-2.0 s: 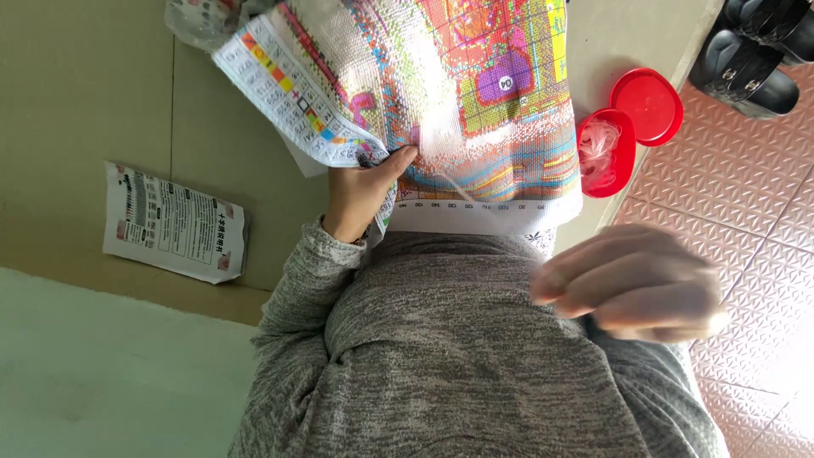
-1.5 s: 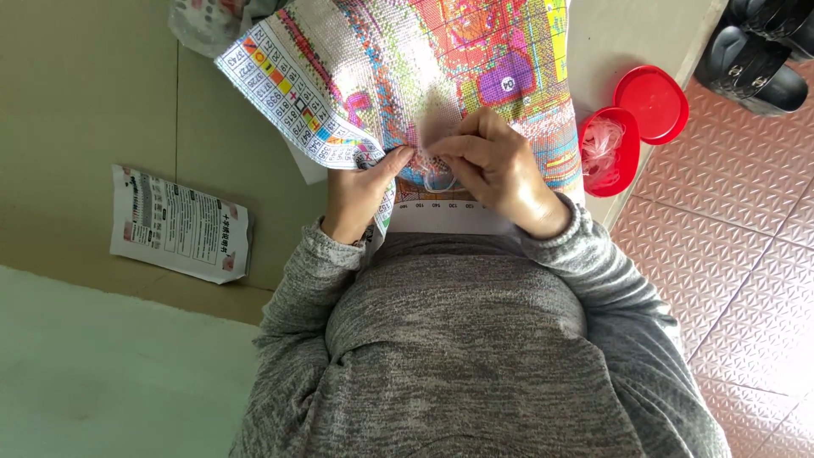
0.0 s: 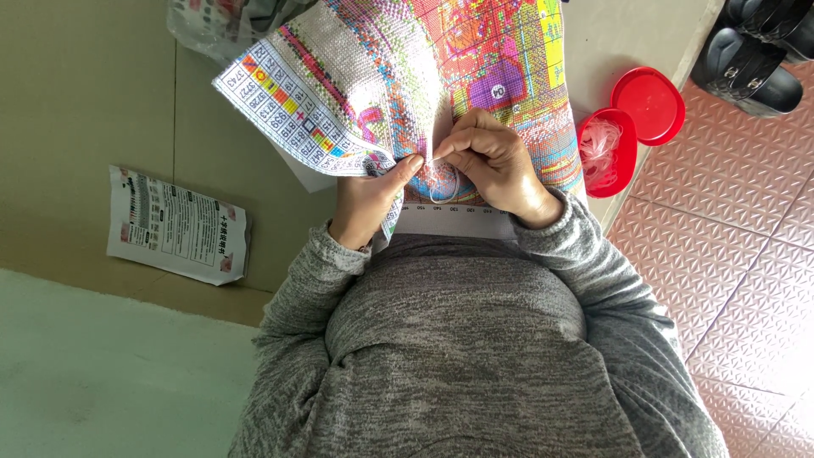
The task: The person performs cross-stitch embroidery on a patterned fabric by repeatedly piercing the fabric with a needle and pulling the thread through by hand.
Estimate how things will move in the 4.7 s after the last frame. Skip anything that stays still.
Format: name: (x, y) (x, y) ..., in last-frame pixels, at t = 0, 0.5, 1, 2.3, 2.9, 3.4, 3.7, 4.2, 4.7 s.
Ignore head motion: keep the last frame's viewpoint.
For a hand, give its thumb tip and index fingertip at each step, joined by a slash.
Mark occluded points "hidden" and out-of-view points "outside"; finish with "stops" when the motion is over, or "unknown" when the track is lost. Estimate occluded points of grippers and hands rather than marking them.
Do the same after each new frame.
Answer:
needle with pale pink thread: (431, 172) (432, 185) (467, 175) (430, 169) (429, 170) (428, 169) (428, 169) (425, 180) (422, 171)
left hand: (419, 165)/(399, 132) (424, 161)/(402, 128) (417, 164)/(389, 124) (422, 165)/(391, 122) (416, 163)/(408, 143) (416, 163)/(409, 149) (418, 167)/(416, 156) (426, 159)/(404, 121) (420, 155)/(394, 121)
right hand: (445, 151)/(437, 155) (433, 156)/(419, 157) (541, 196)/(533, 194) (450, 156)/(438, 155) (446, 151)/(439, 154) (448, 152)/(440, 155) (446, 153)/(440, 154) (424, 159)/(424, 164) (432, 158)/(424, 159)

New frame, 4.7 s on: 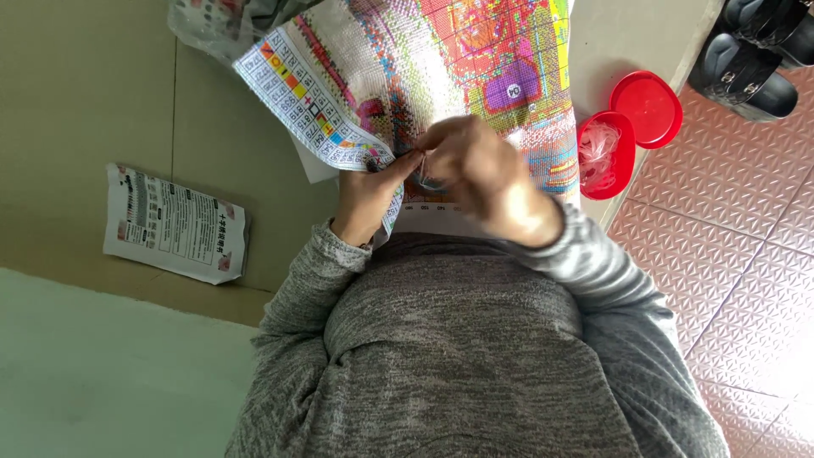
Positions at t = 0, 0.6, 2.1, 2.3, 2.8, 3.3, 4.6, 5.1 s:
needle with pale pink thread: (424, 172) (475, 200) (437, 163) (436, 163) (437, 167) (430, 173) (423, 162) (484, 226)
left hand: (421, 157)/(396, 123) (420, 158)/(400, 136) (424, 165)/(408, 140) (424, 164)/(400, 132) (425, 167)/(406, 131) (418, 161)/(399, 137) (420, 160)/(400, 117) (404, 160)/(388, 135)
right hand: (433, 160)/(426, 160) (544, 207)/(534, 211) (464, 161)/(453, 156) (462, 161)/(447, 154) (455, 155)/(446, 153) (445, 149)/(438, 152) (427, 161)/(418, 165) (541, 280)/(537, 286)

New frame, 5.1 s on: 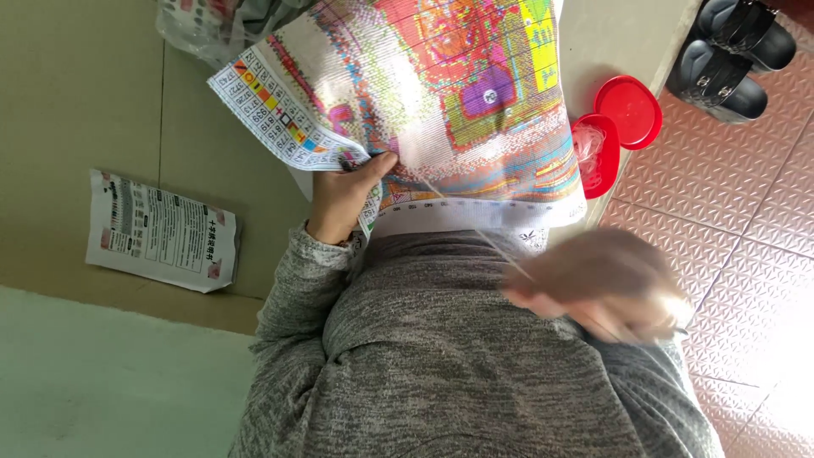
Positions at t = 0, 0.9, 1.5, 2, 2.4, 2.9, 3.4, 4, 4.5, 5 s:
needle with pale pink thread: (473, 229) (418, 177) (418, 175) (421, 175) (417, 176) (419, 182) (436, 162) (431, 189) (415, 170) (416, 170)
left hand: (394, 166)/(378, 141) (402, 170)/(384, 139) (402, 171)/(387, 142) (407, 171)/(387, 138) (414, 169)/(402, 162) (411, 173)/(389, 137) (408, 171)/(386, 136) (405, 163)/(373, 117) (406, 165)/(380, 125) (408, 166)/(391, 137)
right hand: (530, 282)/(527, 288) (439, 163)/(429, 162) (440, 163)/(428, 161) (434, 166)/(427, 161) (436, 155)/(427, 158) (426, 164)/(431, 160) (487, 142)/(482, 138) (456, 182)/(451, 176) (439, 159)/(427, 158) (436, 154)/(427, 154)

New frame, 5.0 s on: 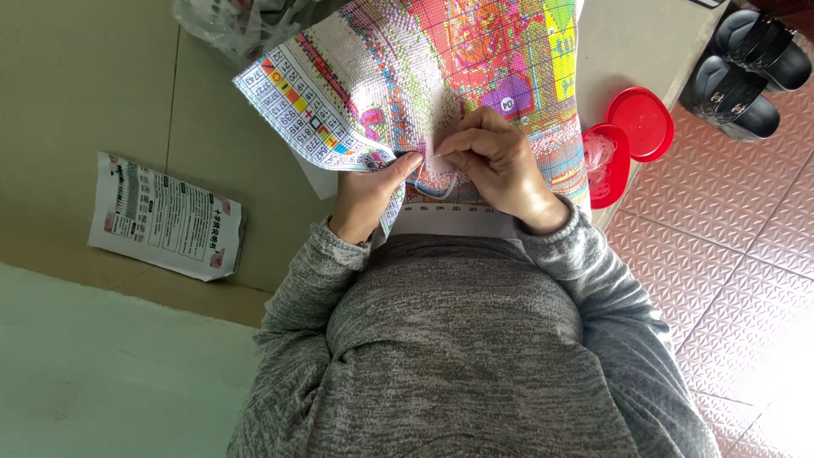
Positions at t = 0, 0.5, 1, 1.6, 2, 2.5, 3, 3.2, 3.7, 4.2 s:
needle with pale pink thread: (426, 168) (429, 171) (427, 180) (453, 214) (439, 171) (438, 172) (435, 171) (435, 170) (437, 172) hidden
left hand: (419, 163)/(403, 133) (420, 166)/(405, 138) (422, 160)/(406, 129) (418, 157)/(400, 134) (416, 160)/(388, 114) (416, 161)/(392, 118) (416, 155)/(405, 162) (415, 161)/(397, 126) (421, 162)/(394, 117) (424, 168)/(409, 128)
right hand: (447, 152)/(438, 152) (439, 156)/(438, 150) (440, 173)/(441, 177) (509, 233)/(513, 248) (451, 161)/(443, 158) (447, 156)/(437, 151) (441, 150)/(433, 148) (441, 150)/(434, 150) (438, 154)/(437, 149) (433, 172)/(428, 158)

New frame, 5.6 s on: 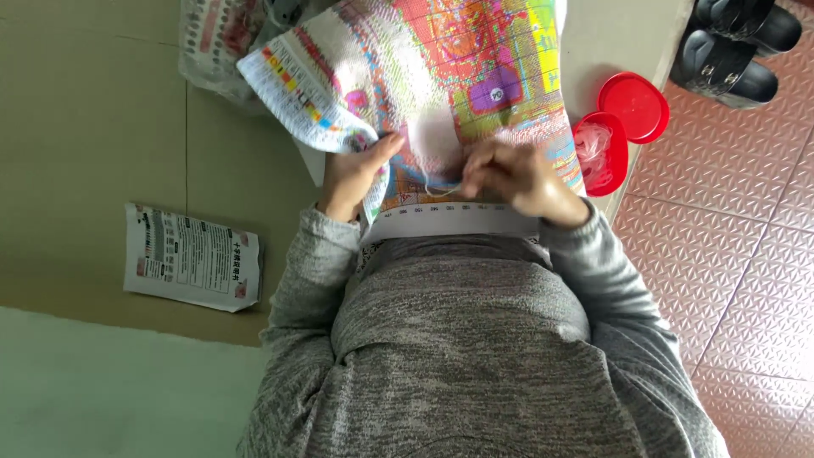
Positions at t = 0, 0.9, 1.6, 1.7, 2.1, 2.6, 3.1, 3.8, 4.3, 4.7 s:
needle with pale pink thread: (444, 191) (425, 162) (423, 166) (423, 166) (428, 170) (427, 170) (428, 172) (461, 209) (430, 177) (427, 173)
left hand: (406, 134)/(392, 127) (408, 156)/(383, 118) (420, 156)/(370, 116) (416, 156)/(383, 125) (423, 155)/(399, 135) (423, 158)/(396, 133) (424, 160)/(395, 132) (407, 160)/(385, 129) (418, 156)/(392, 133) (410, 164)/(395, 142)
right hand: (474, 179)/(465, 178) (450, 151)/(436, 146) (438, 145)/(429, 145) (440, 143)/(430, 145) (440, 146)/(431, 149) (440, 149)/(434, 151) (433, 155)/(433, 146) (549, 297)/(555, 283) (446, 158)/(434, 156) (448, 158)/(433, 152)

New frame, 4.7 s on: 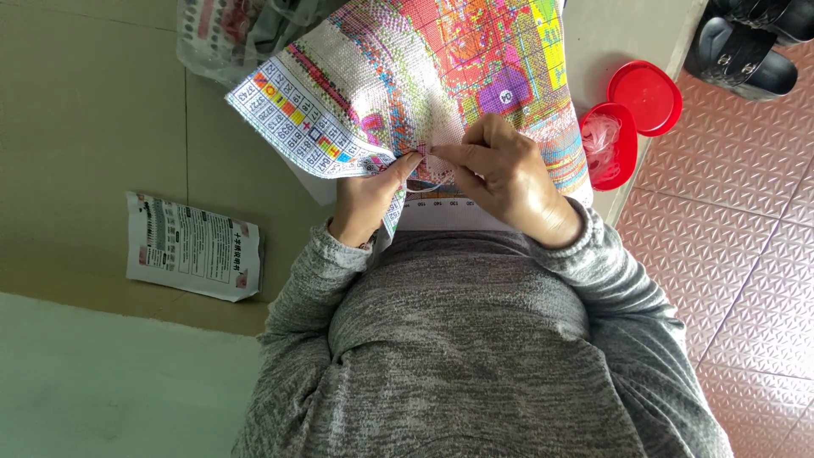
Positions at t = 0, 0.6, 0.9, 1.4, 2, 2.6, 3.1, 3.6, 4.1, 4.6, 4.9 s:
needle with pale pink thread: (435, 172) (441, 170) (442, 171) (441, 172) (423, 176) (446, 217) (427, 165) (426, 165) (430, 166) (430, 167) (432, 187)
left hand: (417, 161)/(402, 138) (428, 151)/(399, 119) (422, 161)/(393, 117) (426, 162)/(402, 121) (425, 158)/(402, 122) (413, 159)/(388, 121) (416, 164)/(398, 130) (417, 164)/(400, 133) (419, 163)/(413, 146) (429, 163)/(412, 152) (426, 160)/(406, 123)
right hand: (457, 157)/(442, 150) (445, 144)/(437, 145) (445, 146)/(436, 147) (444, 149)/(438, 149) (441, 167)/(433, 171) (482, 222)/(481, 232) (449, 153)/(438, 152) (445, 153)/(441, 147) (446, 146)/(437, 149) (437, 151)/(439, 143) (427, 149)/(423, 153)

